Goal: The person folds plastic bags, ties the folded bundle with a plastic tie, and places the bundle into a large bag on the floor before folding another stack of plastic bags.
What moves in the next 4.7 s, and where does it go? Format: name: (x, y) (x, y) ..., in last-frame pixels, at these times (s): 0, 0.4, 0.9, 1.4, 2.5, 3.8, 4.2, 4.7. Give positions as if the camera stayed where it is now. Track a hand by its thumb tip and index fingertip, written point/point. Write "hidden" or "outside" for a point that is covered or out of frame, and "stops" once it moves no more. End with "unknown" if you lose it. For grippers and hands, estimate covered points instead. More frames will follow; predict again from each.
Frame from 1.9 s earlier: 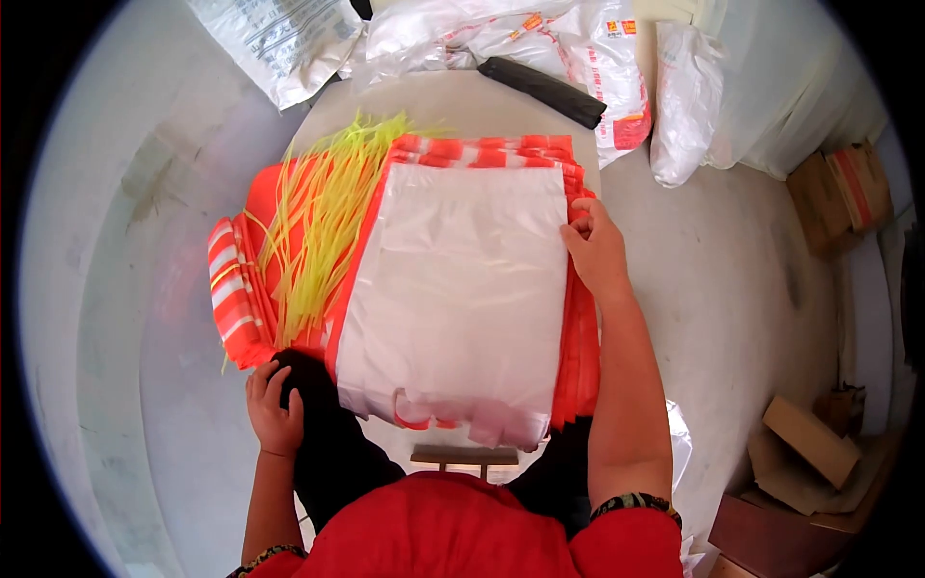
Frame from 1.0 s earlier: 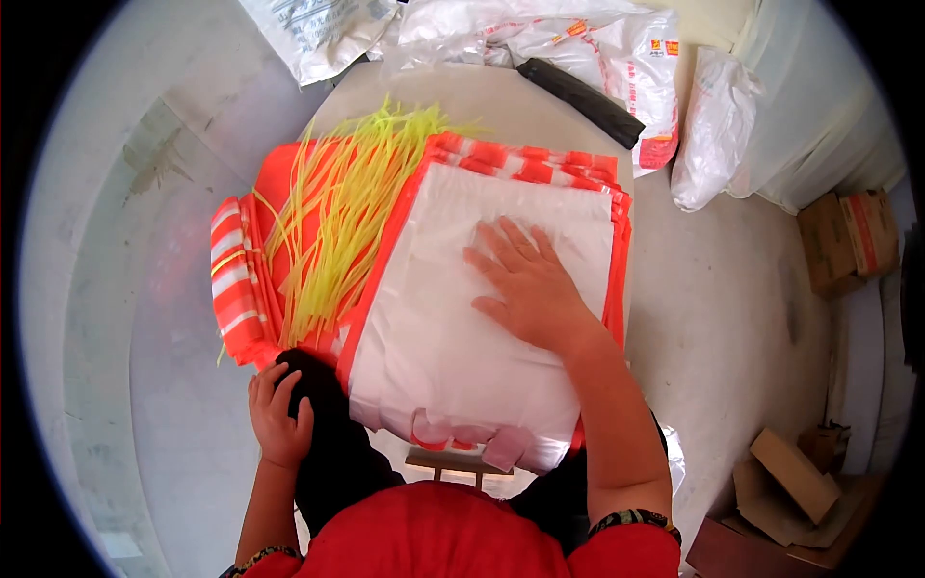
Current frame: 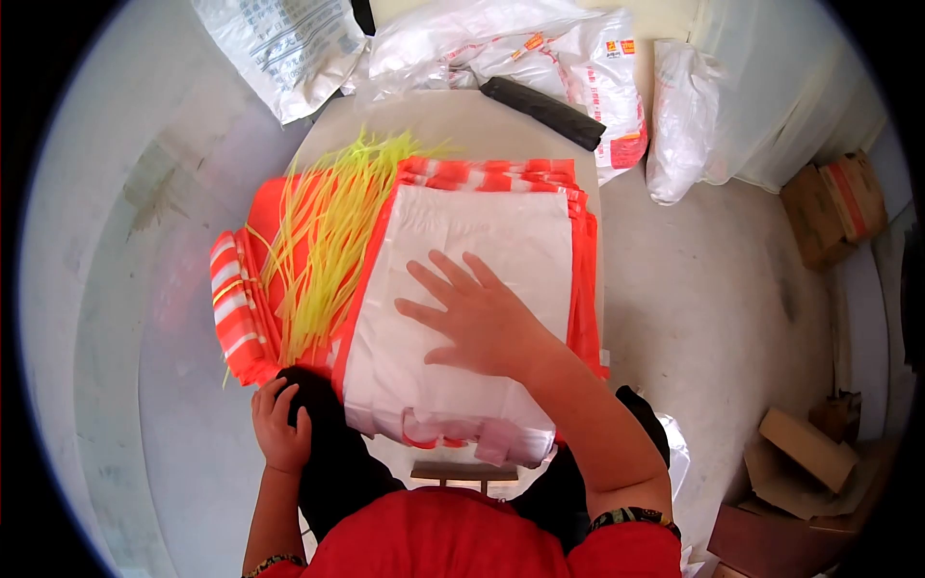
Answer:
right hand: (432, 353)/(402, 303) (453, 364)/(434, 314) (486, 370)/(473, 325) (491, 380)/(471, 336) (631, 422)/(651, 398) (616, 430)/(626, 418) (613, 397)/(622, 389) (631, 395)/(634, 397)

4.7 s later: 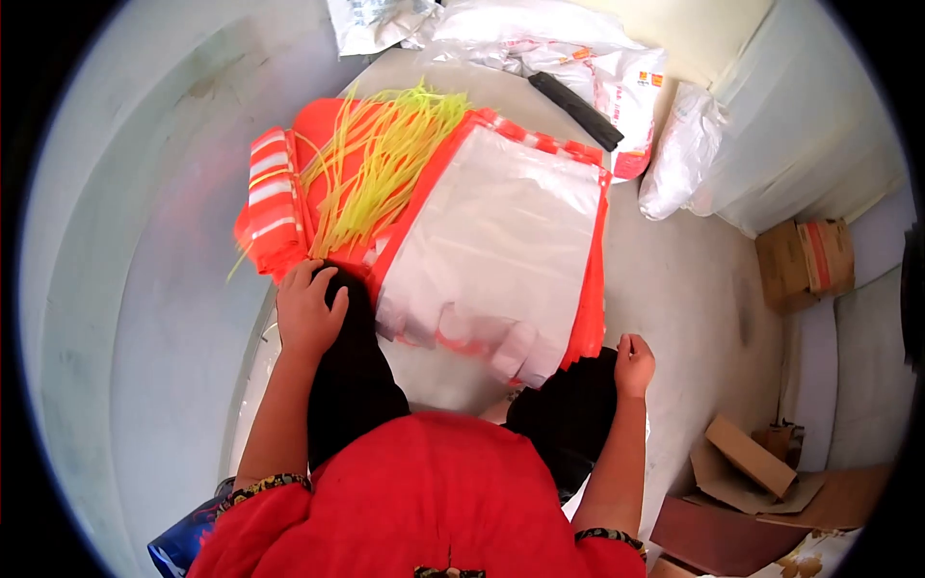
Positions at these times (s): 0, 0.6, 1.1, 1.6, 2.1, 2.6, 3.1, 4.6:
left hand: (341, 292)/(331, 271) (413, 290)/(410, 255) (427, 301)/(415, 259) (424, 321)/(413, 278) (423, 303)/(419, 273) (460, 314)/(471, 293) (475, 320)/(495, 301) (479, 327)/(506, 302)
right hand: (625, 336)/(625, 341) (514, 321)/(516, 290) (510, 312)/(516, 281) (432, 360)/(423, 333) (474, 316)/(482, 297) (512, 300)/(516, 280) (551, 356)/(558, 338) (530, 329)/(526, 312)

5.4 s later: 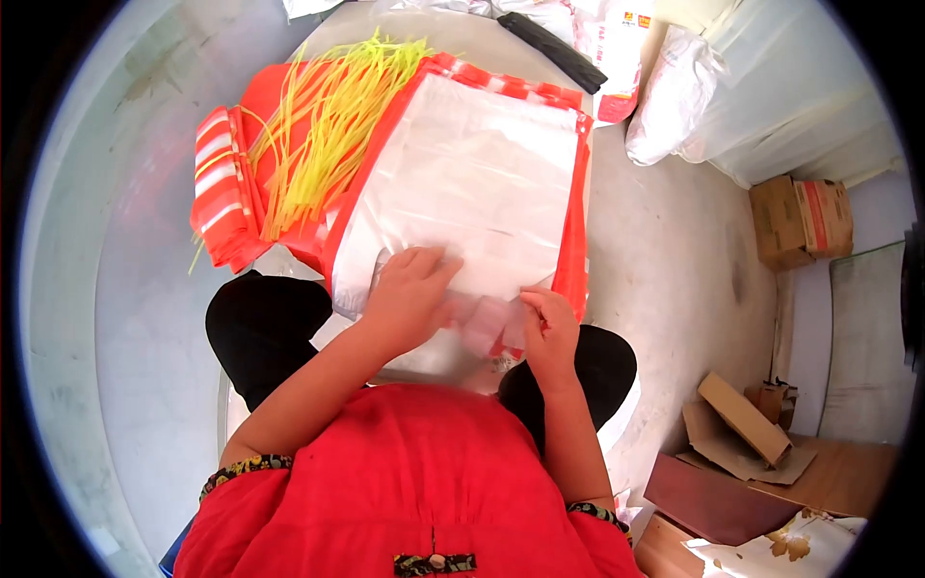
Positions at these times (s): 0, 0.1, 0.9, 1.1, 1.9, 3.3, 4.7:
white plastic bag bundle: (465, 198) (467, 199) (466, 197) (465, 197) (468, 203) (461, 202) (459, 216)
left hand: (448, 302)/(458, 262) (446, 299)/(456, 261) (423, 287)/(448, 257) (420, 285)/(445, 258) (423, 271)/(445, 248) (422, 271)/(441, 249) (401, 226)/(387, 227)
right hand: (530, 305)/(526, 294) (523, 309)/(518, 296) (508, 297)/(499, 276) (515, 291)/(505, 271) (518, 279)/(514, 262) (473, 284)/(471, 262) (491, 243)/(499, 224)

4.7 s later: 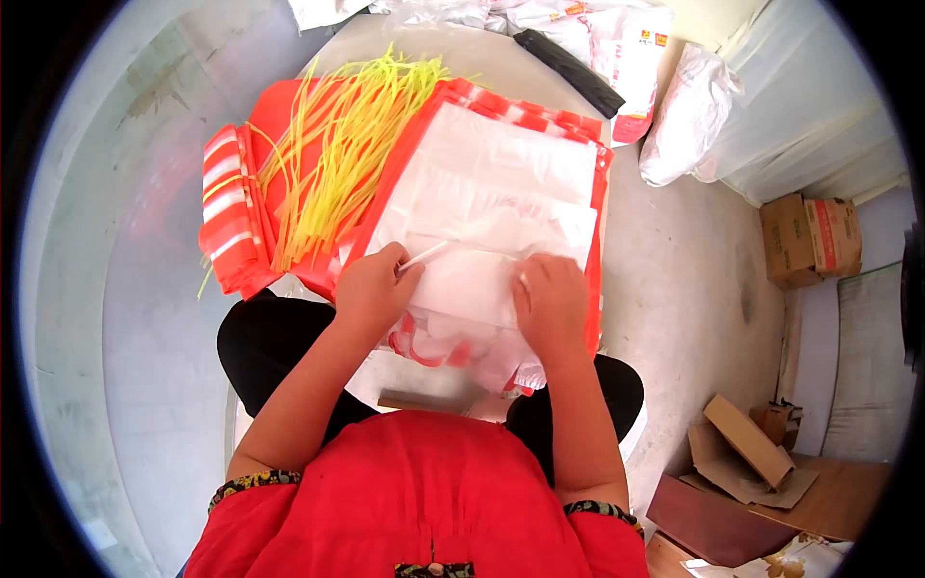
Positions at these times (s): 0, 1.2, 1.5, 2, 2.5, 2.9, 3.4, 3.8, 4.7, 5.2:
white plastic bag bundle: (477, 260) (498, 297) (510, 281) (519, 279) (521, 289) (530, 283) (531, 307) (528, 309) (519, 305) (519, 304)
left hand: (417, 269)/(403, 268) (423, 258)/(421, 254) (453, 225)/(437, 227) (491, 284)/(507, 250) (478, 291)/(504, 246) (475, 281)/(503, 248) (504, 333)/(518, 324) (500, 356)/(510, 340) (496, 347)/(505, 341) (493, 353)/(500, 350)
right hand: (509, 289)/(518, 271) (583, 290)/(584, 288) (592, 273)/(595, 268) (531, 308)/(537, 271) (565, 310)/(555, 279) (592, 306)/(585, 281) (581, 296)/(609, 266) (562, 314)/(578, 284) (526, 303)/(553, 249) (536, 264)/(536, 230)

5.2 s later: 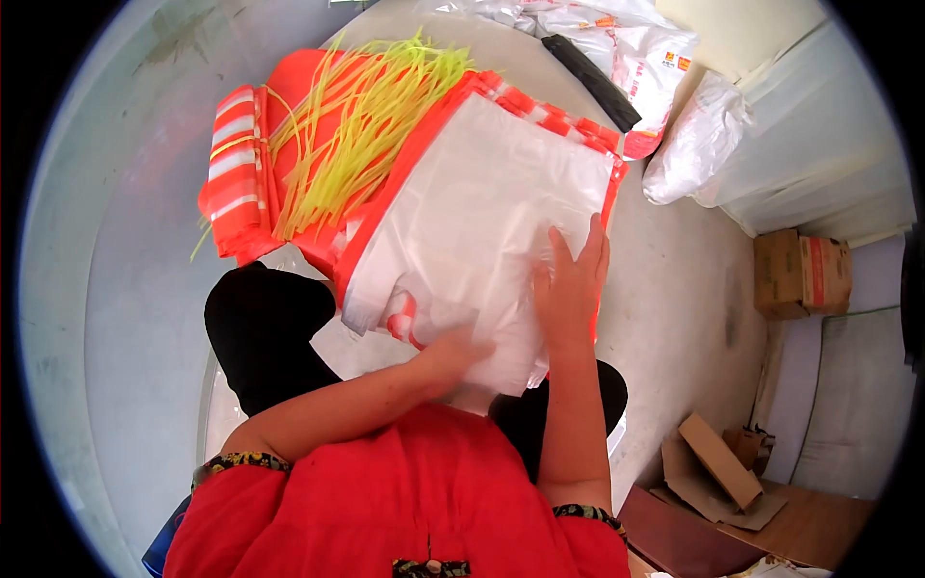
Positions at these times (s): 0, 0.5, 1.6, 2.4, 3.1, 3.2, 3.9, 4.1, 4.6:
white plastic bag bundle: (523, 301) (519, 307) (536, 306) (543, 303) (552, 307) (559, 303) (541, 304) (544, 296) (552, 290)
yellow plastic tie: hidden hidden hidden hidden (301, 94) (335, 115) (533, 205) (529, 220) (519, 236)
left hand: (490, 346)/(496, 345) (489, 342)/(494, 343) (324, 237)/(320, 217) (321, 170)/(306, 155) (289, 129)/(308, 124) (324, 145)/(352, 137) (521, 314)/(519, 291) (526, 299)/(534, 259) (528, 291)/(538, 258)
right hand: (547, 263)/(551, 229) (539, 278)/(555, 244) (546, 323)/(557, 295) (548, 325)/(558, 298) (567, 325)/(572, 296) (573, 318)/(576, 288) (554, 314)/(566, 286) (560, 316)/(576, 286) (584, 330)/(593, 310)

